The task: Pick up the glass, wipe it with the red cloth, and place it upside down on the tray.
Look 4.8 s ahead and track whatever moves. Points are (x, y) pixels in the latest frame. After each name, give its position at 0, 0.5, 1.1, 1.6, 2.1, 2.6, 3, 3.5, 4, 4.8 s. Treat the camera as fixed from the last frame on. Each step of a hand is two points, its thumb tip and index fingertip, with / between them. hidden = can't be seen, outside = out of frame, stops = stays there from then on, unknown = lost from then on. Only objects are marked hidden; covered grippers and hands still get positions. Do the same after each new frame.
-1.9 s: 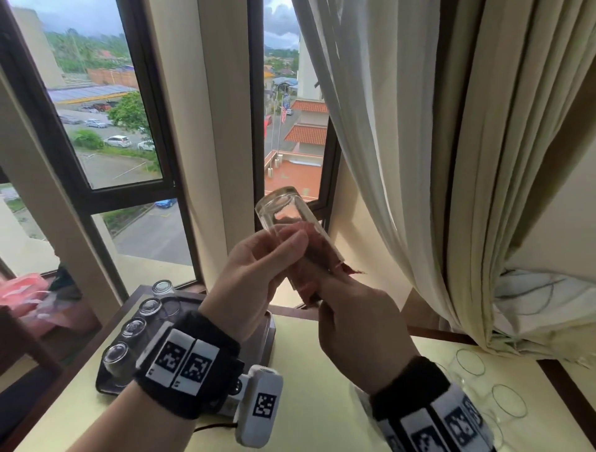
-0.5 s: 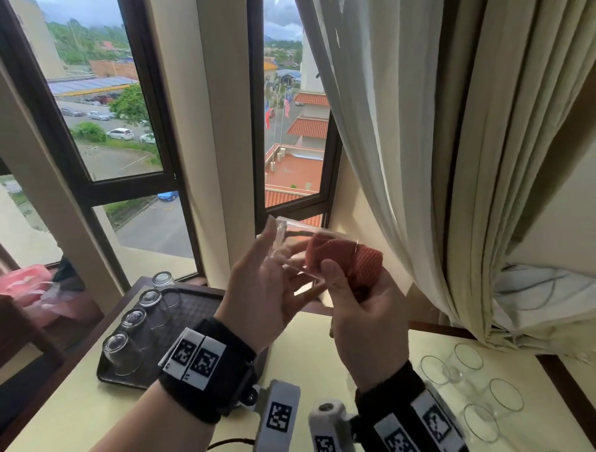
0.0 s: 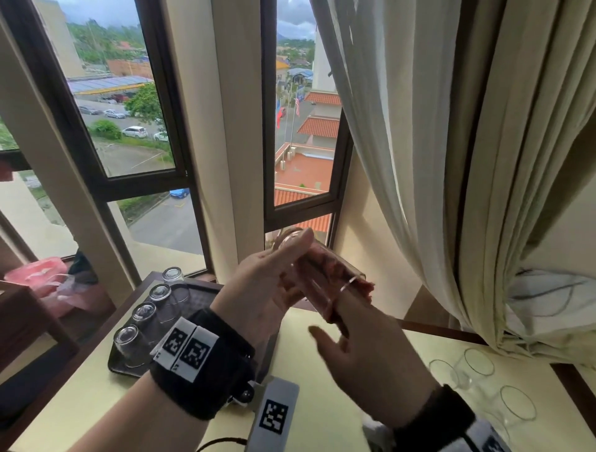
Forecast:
red cloth: (328, 277) (322, 258) (322, 275) (315, 295) (294, 328) (234, 321) (241, 330) (270, 336) (352, 340) (465, 399)
clear drinking glass: (317, 270) (312, 251) (309, 257) (305, 291) (212, 321) (199, 305) (200, 298) (205, 289) stops
left hand: (313, 238)/(318, 256) (297, 222)/(309, 222) (300, 225)/(305, 224) (293, 274)/(293, 255) (229, 314)/(214, 292) (213, 303)/(199, 286) (208, 300)/(199, 284) (213, 292)/(204, 275) (269, 309)/(257, 291) (370, 375)/(353, 342)
right hand: (310, 327)/(307, 294) (324, 316)/(320, 303) (313, 333)/(309, 304) (312, 310)/(300, 285) (283, 336)/(287, 323) (235, 315)/(235, 314) (248, 334)/(239, 323) (276, 336)/(266, 329) (359, 335)/(359, 334) (472, 392)/(475, 403)

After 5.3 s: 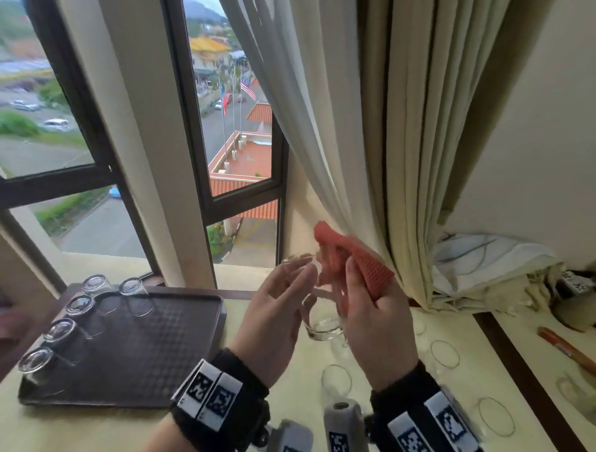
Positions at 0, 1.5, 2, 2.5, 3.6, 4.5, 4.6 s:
red cloth: (349, 258) (240, 290) (230, 273) (208, 257) (221, 210) (220, 248) (221, 218)
clear drinking glass: (315, 298) (187, 218) (191, 222) (183, 218) (202, 228) (169, 209) (177, 212)
left hand: (315, 266)/(318, 262) (148, 151)/(228, 177) (144, 158)/(230, 184) (140, 159)/(223, 183) (164, 166)/(241, 185) (119, 149)/(212, 178) (129, 143)/(222, 180)
right hand: (348, 260)/(337, 248) (236, 303)/(237, 235) (222, 313)/(227, 239) (192, 312)/(194, 250) (203, 201)/(207, 121) (204, 257)/(215, 205) (205, 236)/(210, 188)

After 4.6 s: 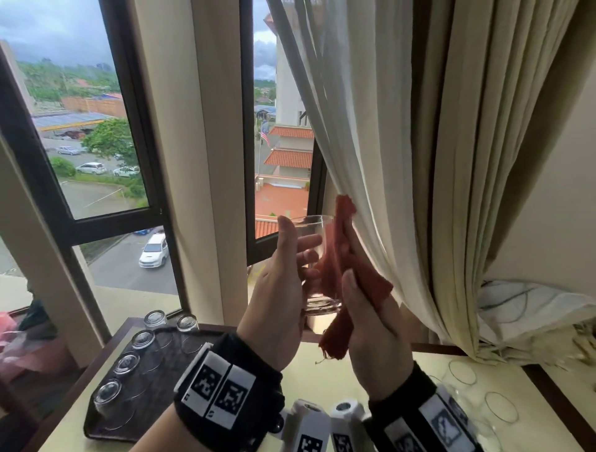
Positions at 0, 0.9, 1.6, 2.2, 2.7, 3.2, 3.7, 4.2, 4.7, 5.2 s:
red cloth: (349, 270) (319, 302) (328, 301) (329, 300) (332, 305) (337, 309) (327, 308) (320, 279) (324, 264) (333, 269)
clear drinking glass: (315, 265) (295, 257) (302, 264) (298, 261) (305, 263) (306, 266) (307, 270) (308, 271) (305, 274) (305, 275)
left hand: (285, 215)/(328, 237) (260, 218)/(314, 241) (273, 226)/(317, 246) (307, 221)/(310, 241) (277, 227)/(321, 245) (279, 230)/(319, 247) (285, 222)/(321, 248) (281, 233)/(328, 248) (277, 242)/(321, 241) (270, 221)/(325, 251)
right hand: (345, 285)/(333, 246) (309, 336)/(309, 282) (331, 294)/(331, 254) (334, 285)/(331, 248) (333, 316)/(337, 269) (342, 308)/(314, 294) (319, 291)/(293, 280) (336, 267)/(308, 270) (311, 313)/(304, 275) (319, 273)/(312, 235)

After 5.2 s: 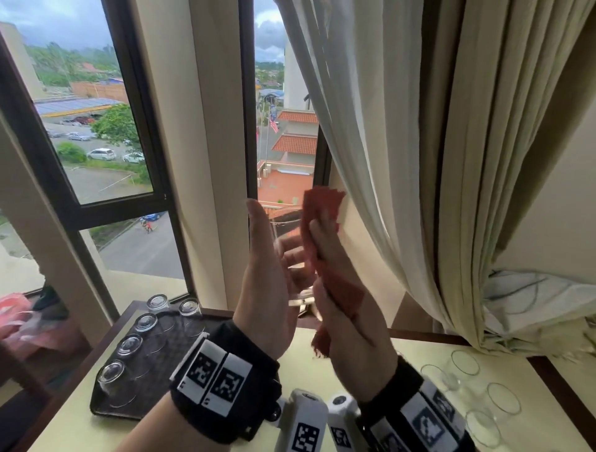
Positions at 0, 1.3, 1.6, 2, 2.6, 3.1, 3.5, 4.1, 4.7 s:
red cloth: (326, 256) (313, 291) (345, 260) (324, 332) (375, 300) (371, 294) (343, 317) (346, 314) (348, 312)
clear drinking glass: (298, 263) (293, 247) (312, 263) (303, 255) (346, 288) (328, 288) (319, 275) (327, 272) (306, 295)
left hand: (258, 205)/(321, 238) (257, 207)/(310, 237) (275, 216)/(326, 250) (321, 225)/(319, 231) (363, 314)/(339, 258) (343, 308)/(305, 259) (327, 292)/(291, 250) (334, 285)/(302, 257) (326, 292)/(329, 299)
right hand: (312, 260)/(305, 220) (305, 310)/(299, 264) (343, 260)/(340, 220) (332, 335)/(324, 288) (407, 271)/(372, 257) (370, 283)/(360, 257) (374, 291)/(345, 275) (380, 277)/(347, 272) (349, 278)/(348, 282)

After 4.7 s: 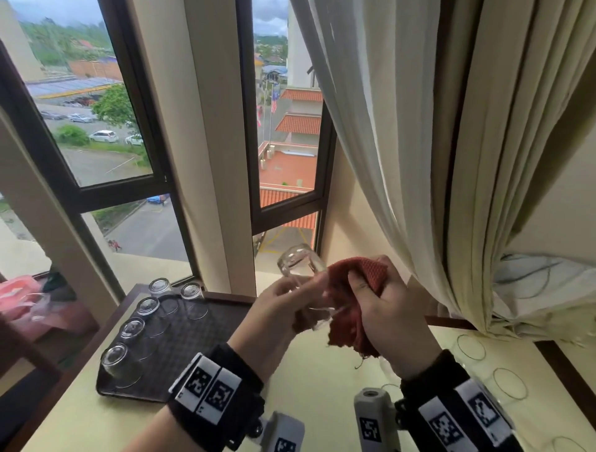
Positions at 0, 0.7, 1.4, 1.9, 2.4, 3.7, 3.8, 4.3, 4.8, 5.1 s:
red cloth: (352, 300) (310, 261) (291, 257) (297, 264) (302, 267) (287, 274) (279, 283) (285, 277) (302, 310) (315, 347)
clear drinking glass: (307, 282) (309, 257) (290, 259) (283, 250) (296, 258) (286, 268) (279, 278) (282, 273) (286, 299) (235, 334)
left hand: (329, 280)/(332, 286) (306, 265)/(321, 269) (294, 263)/(299, 267) (287, 253)/(297, 260) (303, 267)/(308, 259) (275, 246)/(284, 251) (262, 247)/(282, 244) (270, 251)/(276, 254) (283, 292)/(269, 267) (242, 333)/(213, 304)
right hand: (353, 264)/(353, 268) (297, 328)/(283, 281) (287, 324)/(267, 281) (296, 323)/(276, 291) (320, 257)/(297, 253) (275, 324)/(250, 289) (253, 339)/(244, 284) (288, 324)/(269, 306) (303, 315)/(292, 299) (302, 349)/(306, 340)

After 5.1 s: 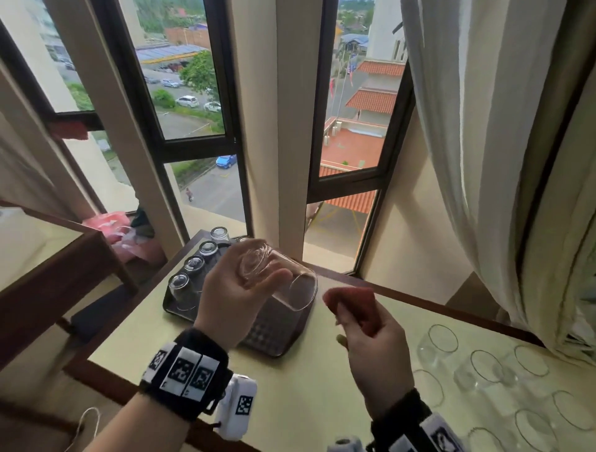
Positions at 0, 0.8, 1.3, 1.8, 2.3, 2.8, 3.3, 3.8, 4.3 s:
red cloth: (354, 306) (285, 310) (297, 312) (322, 323) (481, 380) outside (570, 294) (439, 243) (411, 246)
clear drinking glass: (279, 277) (227, 281) (237, 270) stops
clear drinking glass: (424, 390) (424, 390) (424, 390) (424, 390) (424, 390) (419, 389) (455, 305) (398, 238) (380, 213)
left hand: (287, 275)/(264, 246) (241, 277)/(225, 264) (246, 269)/(235, 255) (249, 268)/(230, 250) (387, 384)/(390, 344) (429, 406)/(421, 363) (452, 280)/(439, 269) (394, 185)/(412, 216) (363, 161)/(393, 180)
right hand: (340, 306)/(346, 297) (289, 311)/(275, 306) (303, 321)/(283, 304) (326, 325)/(317, 315) (484, 373)/(486, 387) (555, 442)/outside (583, 292)/(582, 274) (419, 297)/(426, 244) (391, 301)/(398, 244)

